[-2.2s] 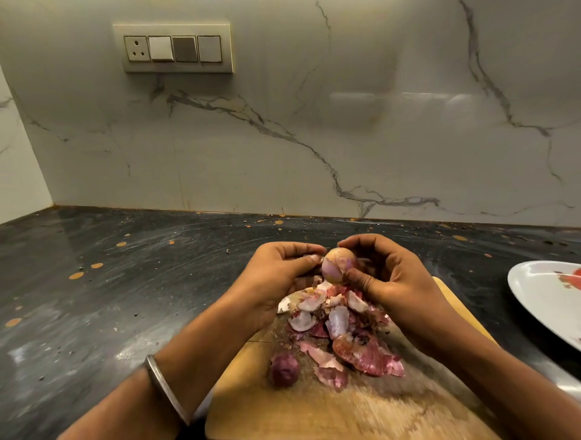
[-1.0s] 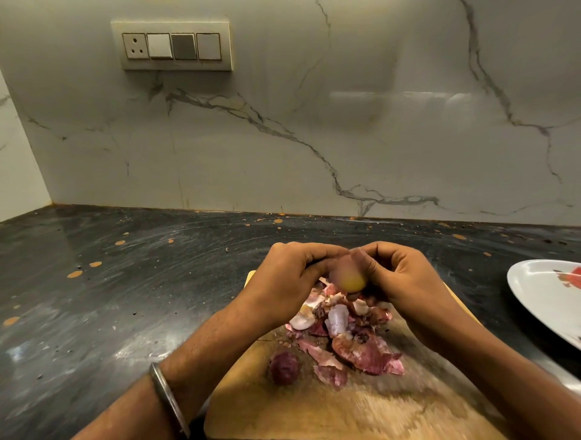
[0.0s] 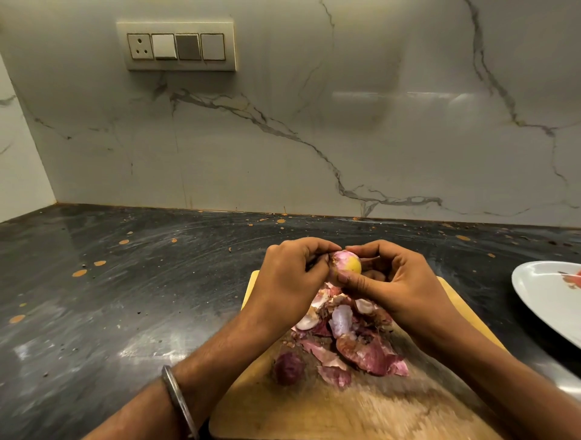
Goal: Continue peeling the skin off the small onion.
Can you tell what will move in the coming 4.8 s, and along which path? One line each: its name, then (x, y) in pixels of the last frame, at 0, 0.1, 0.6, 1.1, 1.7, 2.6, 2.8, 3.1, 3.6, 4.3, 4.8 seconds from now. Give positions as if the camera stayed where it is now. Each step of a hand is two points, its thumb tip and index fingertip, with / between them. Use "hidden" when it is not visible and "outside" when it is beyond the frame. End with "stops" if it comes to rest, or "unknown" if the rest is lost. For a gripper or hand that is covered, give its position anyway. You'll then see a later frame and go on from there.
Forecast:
left hand: (323, 256)/(338, 245) (317, 255)/(336, 246) (331, 254)/(342, 243) (330, 257)/(345, 243) (324, 264)/(344, 250) (327, 264)/(340, 254) (326, 265)/(337, 258) (321, 256)/(335, 251) (336, 261)/(343, 249) (332, 260)/(349, 254) (332, 261)/(344, 247)
right hand: (342, 281)/(343, 254) (339, 287)/(341, 254) (349, 271)/(349, 242) (346, 272)/(354, 245) (339, 288)/(352, 258) (350, 275)/(349, 246) (351, 275)/(346, 247) (360, 260)/(347, 240) (361, 255)/(344, 249) (352, 263)/(343, 251) (347, 271)/(341, 249)

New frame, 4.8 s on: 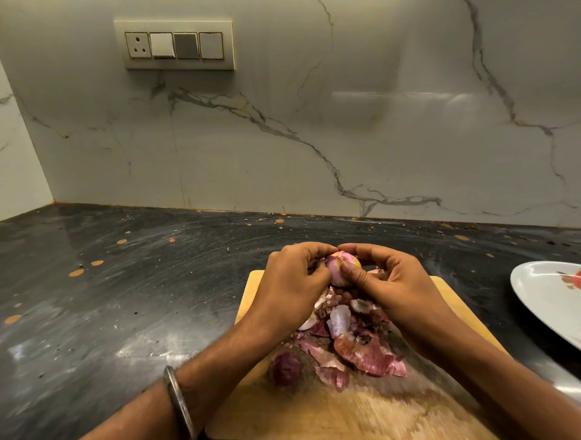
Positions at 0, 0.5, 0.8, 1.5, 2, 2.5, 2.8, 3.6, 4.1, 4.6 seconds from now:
left hand: (331, 261)/(343, 247) (333, 260)/(341, 246) (328, 261)/(337, 251) (335, 260)/(342, 245) (330, 260)/(343, 249) (333, 264)/(346, 252) (329, 263)/(343, 251) (321, 255)/(338, 240) (321, 251)/(333, 249) (327, 255)/(332, 248)
right hand: (345, 271)/(339, 249) (353, 267)/(344, 241) (353, 268)/(345, 243) (356, 261)/(344, 243) (358, 262)/(343, 252) (349, 268)/(345, 253) (346, 271)/(343, 252) (351, 269)/(345, 240) (347, 276)/(343, 246) (334, 285)/(341, 246)

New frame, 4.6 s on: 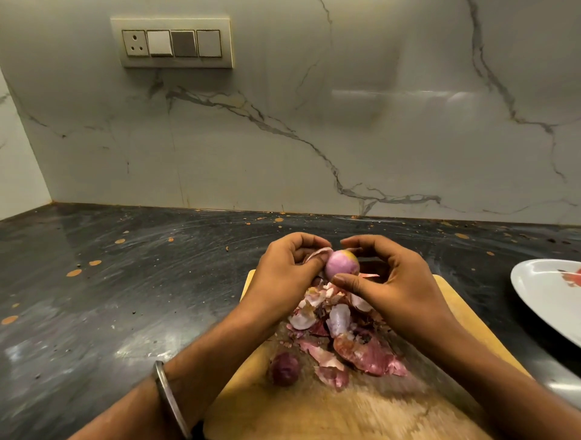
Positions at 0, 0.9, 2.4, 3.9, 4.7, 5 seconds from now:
small pale purple onion: (342, 266) (350, 257) (348, 255) (348, 252) (353, 251) (358, 254)
left hand: (326, 254)/(331, 247) (318, 257)/(333, 259) (336, 254)/(343, 242) (333, 259)/(338, 252) (335, 277)/(332, 268) (325, 245)/(326, 249)
right hand: (333, 284)/(340, 245) (350, 265)/(347, 239) (346, 268)/(343, 236) (343, 265)/(344, 234) (353, 250)/(346, 230) (343, 269)/(348, 231)

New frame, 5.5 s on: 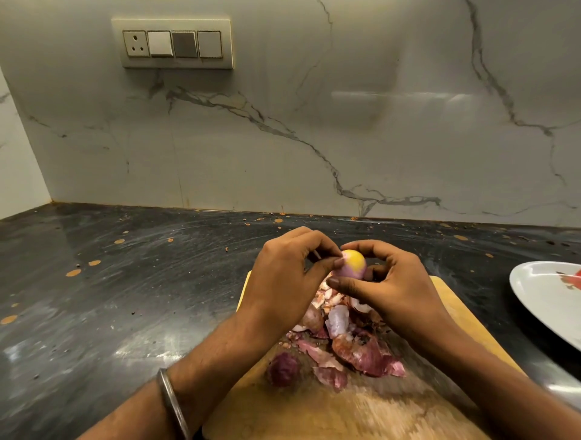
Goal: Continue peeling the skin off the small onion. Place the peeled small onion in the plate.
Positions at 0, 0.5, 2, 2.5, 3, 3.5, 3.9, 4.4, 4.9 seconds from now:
small pale purple onion: (350, 265) (348, 259) (422, 261) outside outside outside stops
small red onion with pointed tip: hidden hidden (369, 285) (369, 285) (369, 285) (369, 285) (364, 283) (358, 281) (357, 268)
left hand: (339, 261)/(340, 256) (320, 242)/(324, 250) (428, 269)/(429, 244) outside outside (563, 301)/(545, 335) (404, 304)/(414, 299) (358, 265)/(358, 260) (368, 268)/(355, 249)
right hand: (328, 288)/(340, 250) (340, 274)/(343, 241) (428, 275)/(429, 242) outside outside (553, 317)/(535, 295) (403, 284)/(403, 261) (364, 261)/(359, 262) (375, 250)/(366, 242)

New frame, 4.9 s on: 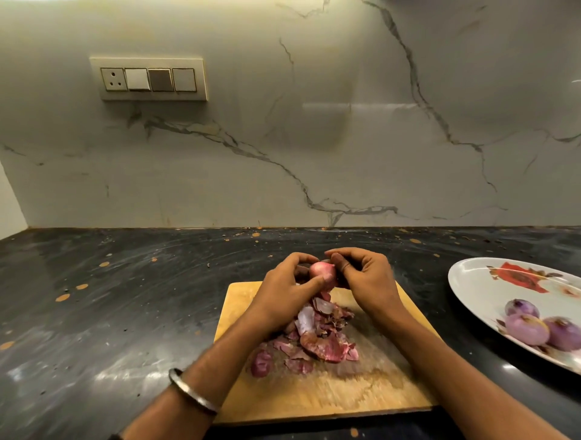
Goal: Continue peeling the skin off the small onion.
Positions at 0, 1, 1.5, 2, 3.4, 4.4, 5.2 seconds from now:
small red onion with pointed tip: (322, 275) (315, 273) (312, 269) (312, 270) (315, 274) (318, 277) (305, 264)
left hand: (328, 275)/(318, 259) (324, 282)/(318, 258) (319, 285)/(313, 258) (315, 277)/(312, 254) (318, 280)/(323, 259) (323, 287)/(323, 264) (311, 263)/(315, 250)
right hand: (335, 259)/(328, 253) (328, 266)/(325, 261) (326, 265)/(323, 262) (328, 265)/(323, 262) (324, 268)/(326, 263) (330, 267)/(327, 267) (332, 262)/(329, 261)

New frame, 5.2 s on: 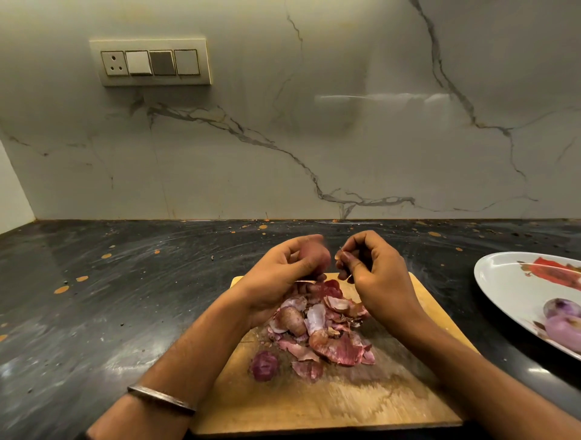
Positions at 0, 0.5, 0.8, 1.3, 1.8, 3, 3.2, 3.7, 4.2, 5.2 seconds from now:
small red onion with pointed tip: (314, 257) (317, 257) (327, 259) (322, 268) (320, 270) (324, 261) (326, 257) (333, 250) (330, 255) (332, 259)
left hand: (321, 255)/(326, 241) (312, 250)/(321, 245) (318, 255)/(318, 243) (314, 256)/(313, 251) (311, 252)/(314, 254) (306, 239)/(316, 246) (299, 233)/(307, 237) (309, 243)/(317, 261) (316, 248)/(324, 245) (318, 257)/(321, 250)
right hand: (344, 255)/(341, 254) (323, 261)/(329, 249) (325, 268)/(326, 241) (328, 273)/(318, 245) (327, 271)/(315, 249) (323, 268)/(317, 244) (329, 261)/(319, 243) (338, 258)/(329, 232) (330, 271)/(327, 235) (335, 259)/(332, 245)

